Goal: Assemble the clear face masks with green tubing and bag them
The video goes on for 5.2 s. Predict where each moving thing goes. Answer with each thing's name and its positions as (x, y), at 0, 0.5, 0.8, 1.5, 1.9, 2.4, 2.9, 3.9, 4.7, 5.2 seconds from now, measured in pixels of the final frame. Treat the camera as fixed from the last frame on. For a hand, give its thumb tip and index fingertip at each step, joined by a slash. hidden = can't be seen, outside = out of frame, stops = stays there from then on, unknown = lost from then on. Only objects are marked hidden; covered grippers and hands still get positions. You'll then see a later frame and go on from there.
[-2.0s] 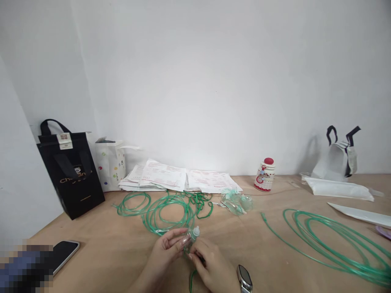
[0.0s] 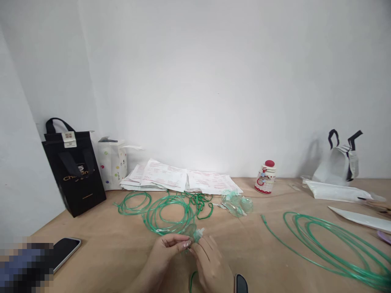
clear face mask: (194, 235) (190, 237) (191, 238) (190, 244) (192, 241) (191, 250) (189, 261) (153, 219) (171, 228) (182, 249)
green elastic strap: (192, 278) (190, 279) (190, 279) (190, 279) (191, 280) (192, 276) (188, 272) (159, 265) (170, 252) (204, 246)
left hand: (189, 242)/(189, 239) (186, 238)/(188, 239) (187, 240)/(189, 239) (185, 236)/(190, 239) (188, 240)/(189, 241) (185, 237)/(182, 246) (182, 230)/(178, 239) (150, 212)/(148, 212) (177, 225)/(177, 224) (191, 245)/(183, 250)
right hand: (197, 251)/(189, 255) (196, 250)/(189, 253) (197, 247)/(192, 254) (196, 247)/(192, 252) (195, 251)/(188, 251) (197, 240)/(192, 230) (190, 252)/(190, 266) (201, 238)/(201, 241) (201, 235)/(192, 228) (227, 206)/(228, 205)

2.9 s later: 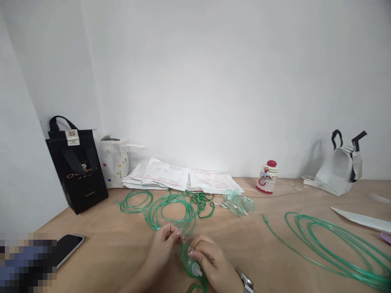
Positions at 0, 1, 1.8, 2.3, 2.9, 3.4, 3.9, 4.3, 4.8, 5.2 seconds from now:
clear face mask: (192, 259) (155, 217) (174, 226) (184, 248) (161, 231) (185, 242) (186, 247) stops
green elastic strap: (191, 270) (161, 262) (173, 250) (206, 245) (208, 233) (202, 266) (200, 267) stops
left hand: (184, 229)/(180, 238) (152, 210)/(151, 210) (179, 223)/(180, 222) (193, 244)/(185, 248) (169, 223)/(167, 228) (192, 243)/(189, 239) (194, 251)/(192, 242) (194, 251)/(193, 244) stops
right hand: (193, 250)/(193, 264) (203, 237)/(204, 240) (203, 234)/(194, 227) (229, 205)/(230, 204) unknown

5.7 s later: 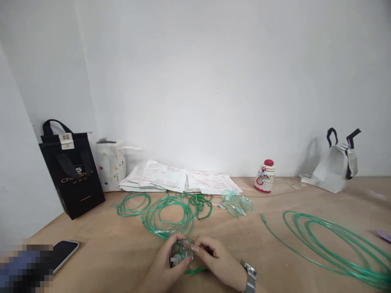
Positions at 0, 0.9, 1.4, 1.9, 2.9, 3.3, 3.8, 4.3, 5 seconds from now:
clear face mask: (182, 252) (183, 253) (182, 254) (182, 252) (181, 250) (183, 255) (184, 260) (186, 266) (174, 236)
green elastic strap: (195, 271) (195, 272) (196, 271) (195, 271) (192, 276) (196, 280) (202, 279) (199, 271) (196, 266)
left hand: (191, 255)/(189, 245) (192, 257)/(190, 246) (191, 259)/(190, 249) (190, 258)/(187, 244) (191, 257)/(188, 247) (192, 261)/(190, 253) (189, 268)/(188, 260) (188, 271)/(193, 262) (184, 238)/(180, 237)
right hand: (193, 246)/(197, 259) (195, 246)/(194, 257) (192, 247)/(196, 258) (193, 247)/(193, 259) (195, 245)/(194, 257) (194, 245)/(196, 257) (191, 243)/(193, 248) (191, 245)/(193, 249) (212, 200)/(213, 196)

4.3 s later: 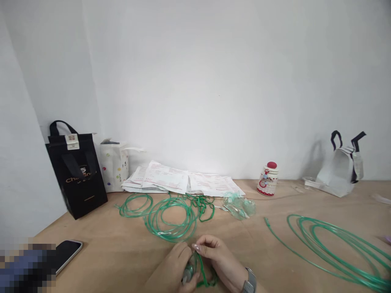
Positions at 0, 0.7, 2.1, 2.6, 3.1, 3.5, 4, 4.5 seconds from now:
clear face mask: (189, 269) (177, 238) (191, 249) (187, 246) (186, 246) (184, 239) stops
green elastic strap: (203, 274) (200, 269) (181, 277) (174, 274) (172, 274) (181, 291) (182, 286) (183, 287)
metal nose clip: hidden hidden (199, 239) (190, 242) (189, 242) (191, 240) (187, 247) (189, 245)
left hand: (191, 275)/(196, 265) (188, 240)/(183, 240) (196, 250)/(193, 249) (188, 239)/(187, 245) (189, 242)/(186, 246) (184, 235)/(182, 239) (185, 235)/(184, 241) (187, 237)/(185, 241)
right hand: (194, 247)/(196, 252) (214, 202)/(215, 198) (199, 236)/(199, 228) (195, 236)/(195, 240) (194, 237)/(197, 252) (196, 239)/(199, 255) (192, 243)/(198, 260) (193, 239)/(200, 258)

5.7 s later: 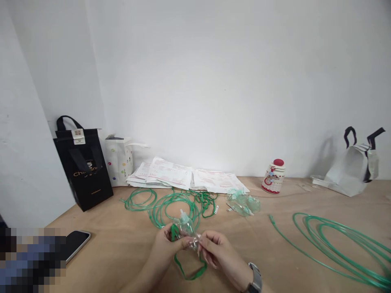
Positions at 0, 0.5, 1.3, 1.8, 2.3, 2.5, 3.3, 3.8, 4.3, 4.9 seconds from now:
clear face mask: (186, 230) (191, 236) (188, 230) (193, 243) (191, 230) (191, 231) (189, 230) (193, 234) stops
green elastic strap: (186, 276) (177, 261) (176, 243) (176, 247) (184, 263) (187, 267) (188, 269) (190, 268) (191, 264) (190, 273)
metal nose clip: (194, 242) (200, 253) (200, 248) (207, 272) (198, 243) (199, 247) (197, 243) (201, 243) stops
left hand: (194, 240)/(186, 236) (192, 245)/(191, 242) (194, 246)/(191, 235) (200, 266)/(195, 253) (195, 236)/(186, 243) (197, 238)/(185, 246) (195, 237)/(186, 246) (202, 249)/(192, 229) (199, 242)/(192, 229) (200, 246)/(197, 231)
right hand: (201, 231)/(200, 246) (199, 239)/(194, 240) (200, 237)/(195, 227) (203, 245)/(195, 228) (204, 241)/(197, 221) (203, 235)/(197, 220) (201, 236)/(192, 224) (201, 233)/(199, 224) (203, 231)/(197, 224) (203, 237)/(198, 226)

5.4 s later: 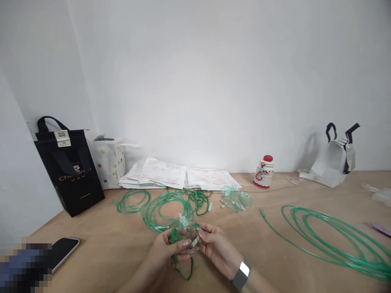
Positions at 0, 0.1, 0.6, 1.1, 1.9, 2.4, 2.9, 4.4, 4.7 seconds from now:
green elastic strap: (181, 273) (180, 274) (181, 271) (178, 272) (178, 269) (175, 264) (179, 263) stops
metal nose clip: (195, 242) (194, 242) (194, 242) (189, 247) (190, 238) (189, 241) (192, 242) (190, 240) (190, 239)
left hand: (190, 239)/(187, 233) (188, 236)/(188, 236) (191, 243)/(187, 236) (191, 242)/(190, 238) (187, 236)/(186, 234) (187, 239)/(184, 225) (190, 240)/(189, 232) (186, 235)/(184, 233) (185, 234)/(186, 232)
right hand: (196, 233)/(196, 226) (196, 234)/(196, 227) (195, 232)/(194, 226) (193, 241)/(191, 224) (193, 231)/(196, 222) (194, 236)/(195, 227) (195, 240)/(193, 236) (195, 236)/(194, 231) (195, 238)/(195, 235)

